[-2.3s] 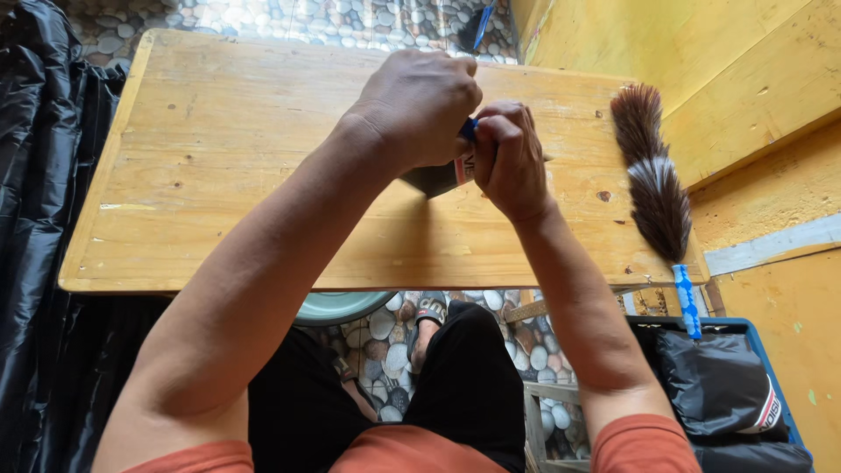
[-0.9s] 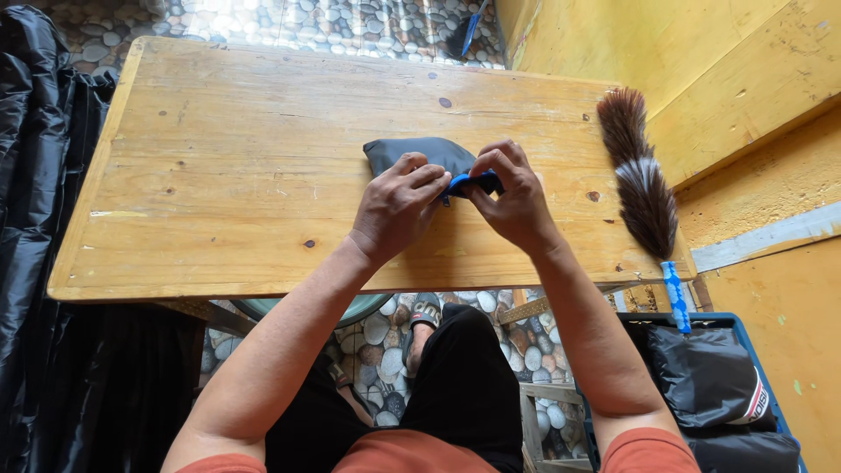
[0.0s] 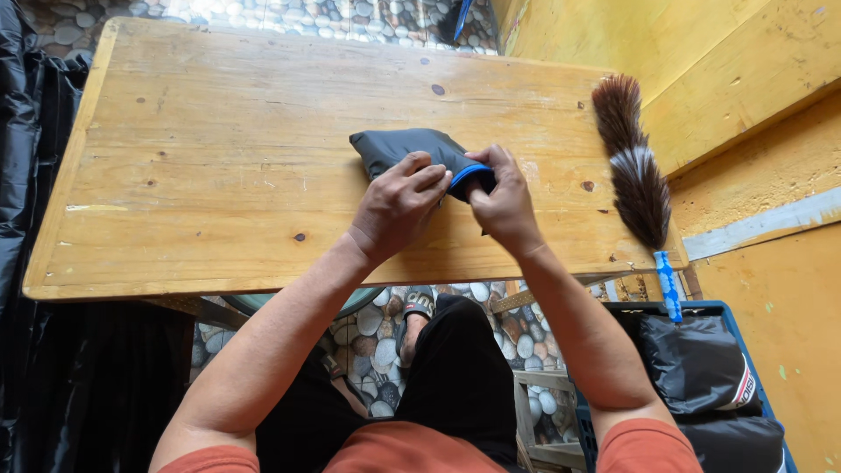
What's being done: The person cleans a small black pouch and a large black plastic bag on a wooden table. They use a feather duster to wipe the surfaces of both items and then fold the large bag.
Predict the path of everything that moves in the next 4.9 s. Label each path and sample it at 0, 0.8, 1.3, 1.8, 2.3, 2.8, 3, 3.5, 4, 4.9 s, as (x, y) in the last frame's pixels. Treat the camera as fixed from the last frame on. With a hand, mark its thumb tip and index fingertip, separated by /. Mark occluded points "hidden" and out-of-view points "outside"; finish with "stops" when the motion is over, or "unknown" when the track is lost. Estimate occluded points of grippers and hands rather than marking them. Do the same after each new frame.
small black zippered pouch: (418, 154) (421, 151) (429, 150) (443, 153) (447, 152) (460, 157) (458, 157) (447, 171) (460, 171) (461, 170)
left hand: (443, 186)/(450, 180) (430, 187)/(441, 168) (436, 169)/(435, 170) (451, 170)/(449, 171) (461, 168)/(453, 178) (468, 176)/(457, 184) (445, 162)/(433, 167) (444, 164)/(430, 160) (454, 177)/(449, 146) (456, 176)/(461, 144)
right hand: (470, 181)/(466, 160) (457, 182)/(459, 154) (454, 195)/(473, 176) (450, 182)/(462, 178) (473, 173)/(482, 176) (508, 156)/(515, 161) (518, 163)/(555, 125) (479, 174)/(480, 151) (478, 166)/(483, 162) (485, 163)/(478, 157)

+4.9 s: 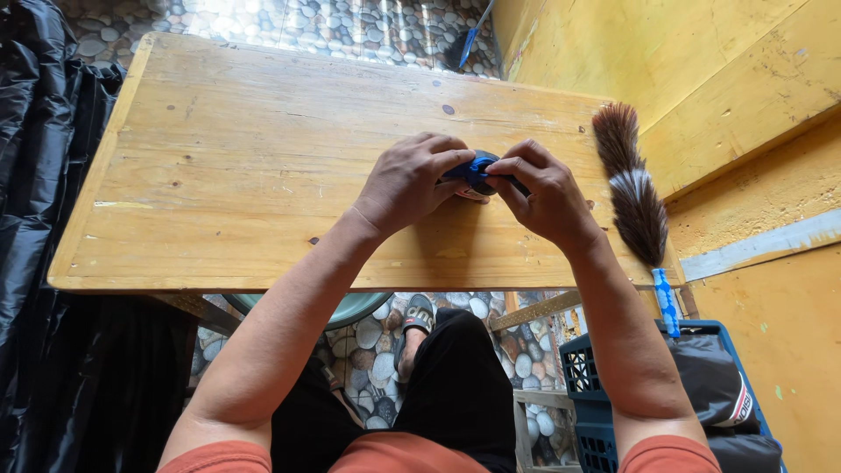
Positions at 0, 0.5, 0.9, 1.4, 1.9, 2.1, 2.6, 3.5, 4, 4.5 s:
small black zippered pouch: (470, 181) (473, 190) (467, 192) (465, 192) (471, 193) (478, 184) (485, 176) (478, 173) (394, 180) (394, 173)
left hand: (466, 187)/(471, 157) (472, 180)/(476, 170) (471, 172)/(473, 162) (473, 170)/(472, 160) (478, 172)/(476, 163) (486, 174)/(482, 167) (490, 175)/(481, 168) (487, 178)/(475, 169) (464, 177)/(466, 143) (453, 174)/(464, 146)
right hand: (493, 175)/(487, 170) (494, 176)/(493, 169) (475, 181)/(494, 150) (479, 163)/(481, 151) (488, 154)/(492, 156) (510, 150)/(514, 156) (509, 150)/(511, 154) (507, 151)/(507, 153) (475, 171)/(476, 172) (491, 158)/(502, 139)

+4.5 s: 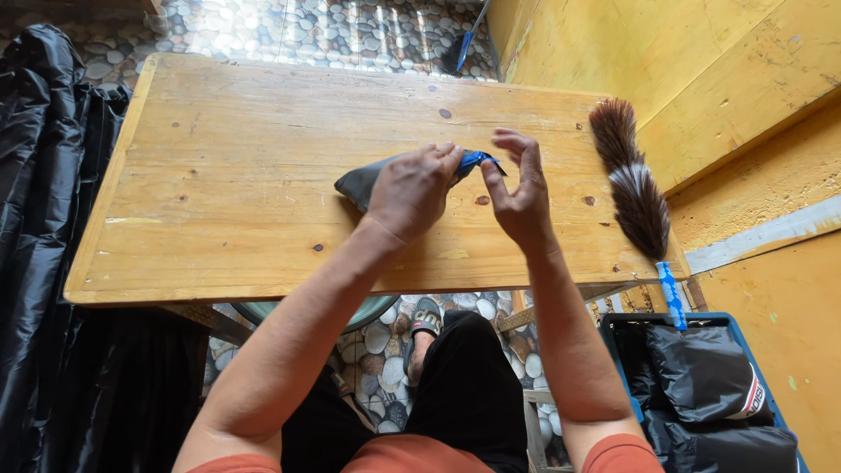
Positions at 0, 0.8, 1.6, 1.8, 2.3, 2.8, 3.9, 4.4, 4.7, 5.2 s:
small black zippered pouch: (394, 177) (412, 176) (417, 169) (419, 170) (424, 174) (416, 176) (422, 178) (424, 178) (430, 175) (418, 178)
brown feather duster with blue handle: (637, 198) (637, 198) (637, 198) (637, 198) (637, 198) (637, 198) (571, 191) (455, 222) (427, 238) (496, 201)
left hand: (452, 176)/(462, 148) (437, 181)/(420, 148) (434, 174)/(367, 125) (405, 150)/(347, 143) (412, 133)/(385, 145) (411, 149)/(393, 111) (423, 180)/(416, 154) (412, 183)/(400, 166) (418, 174)/(387, 149) (401, 174)/(355, 156)
right hand: (488, 159)/(499, 140) (457, 198)/(474, 205) (427, 146)/(465, 173) (440, 146)/(468, 169) (447, 134)/(457, 157) (454, 144)/(453, 170) (580, 224)/(585, 209) (490, 271)/(470, 234) (467, 287)/(446, 250) (516, 233)/(506, 203)

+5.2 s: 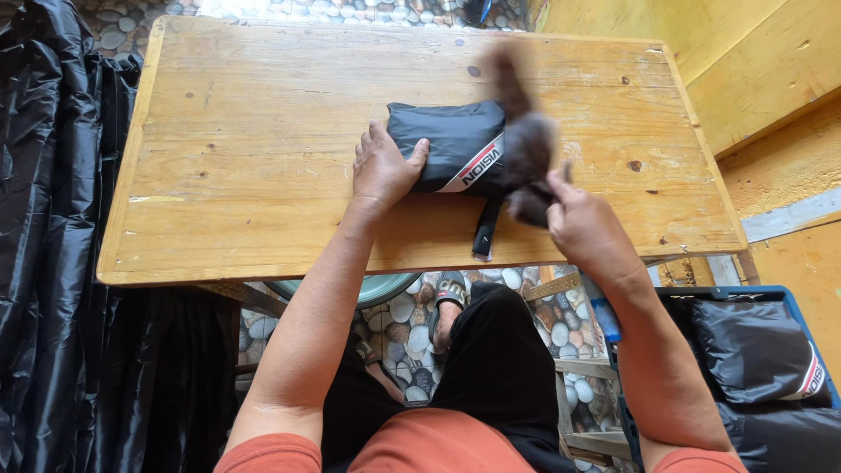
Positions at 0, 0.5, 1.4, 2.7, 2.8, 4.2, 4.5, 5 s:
brown feather duster with blue handle: (531, 171) (526, 182) (491, 190) (595, 139) (595, 136) (597, 144) stops
left hand: (426, 143)/(377, 125) (437, 139)/(407, 122) (432, 155)/(423, 123) (427, 161)/(402, 120) (427, 137)/(398, 107) (453, 125)/(436, 73) (453, 124)/(433, 70) (440, 107)/(400, 111)
right hand: (554, 206)/(542, 173) (548, 216)/(536, 194) (509, 253)/(496, 205) (595, 175)/(603, 160) (582, 151)/(600, 132) (448, 76)/(466, 102) (440, 67)/(467, 102) (462, 64)/(475, 107)

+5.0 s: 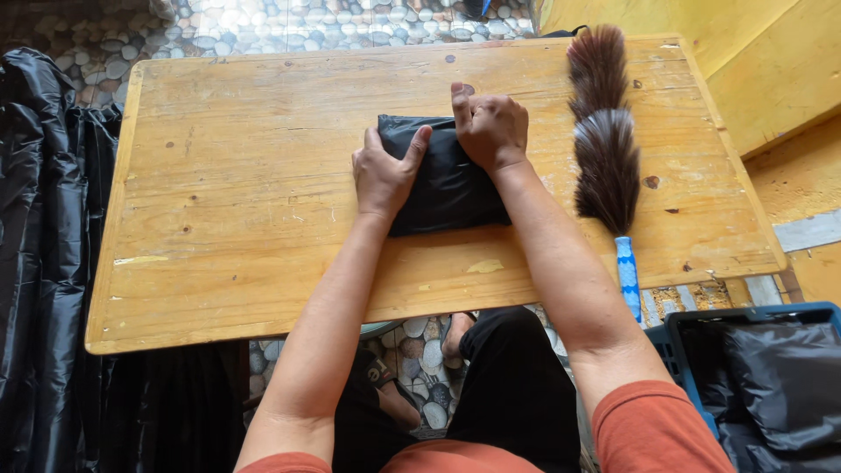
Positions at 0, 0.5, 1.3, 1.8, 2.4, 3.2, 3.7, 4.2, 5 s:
small black zippered pouch: (443, 176) (446, 169) (440, 174) (440, 176) (438, 173) (443, 189) (443, 194) (455, 191) (449, 196)
brown feather duster with blue handle: (607, 158) (607, 158) (607, 158) (607, 158) (607, 158) (607, 158) (607, 158) (610, 154) (516, 243)
left hand: (429, 135)/(390, 139) (428, 131)/(395, 122) (419, 134)/(407, 140) (418, 133)/(407, 140) (393, 118)/(397, 139) (446, 165)/(432, 137) (437, 197)/(420, 149) (434, 194)/(421, 151) (402, 180)/(395, 142)
right hand: (451, 87)/(469, 129) (474, 106)/(473, 138) (466, 133)/(469, 146) (474, 119)/(472, 143) (476, 110)/(471, 145) (443, 153)/(445, 132) (464, 158)/(470, 133) (593, 205)/(635, 183) (534, 326)/(525, 275)

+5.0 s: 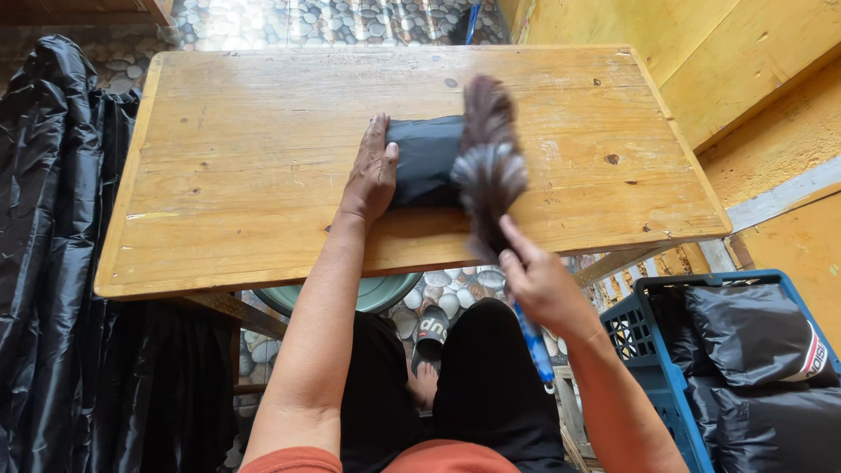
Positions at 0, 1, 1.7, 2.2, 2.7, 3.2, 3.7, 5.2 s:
small black zippered pouch: (434, 160) (431, 162) (435, 155) (441, 139) (436, 160) (425, 157) stops
brown feather duster with blue handle: (491, 191) (512, 181) (564, 149) (568, 143) (566, 150) (464, 195) (535, 169) (557, 137)
left hand: (393, 143)/(387, 114) (392, 144)/(376, 120) (440, 192)/(422, 133) (404, 157)/(408, 128) (403, 88)/(393, 116) (417, 158)/(408, 132) (411, 152)/(386, 126) (389, 116)/(374, 143)
right hand: (509, 258)/(500, 219) (523, 238)/(523, 203) (578, 195)/(586, 172) (573, 196)/(591, 157) (582, 201)/(589, 180) (508, 269)/(490, 230) (555, 217)/(545, 178) (460, 100)/(443, 140)

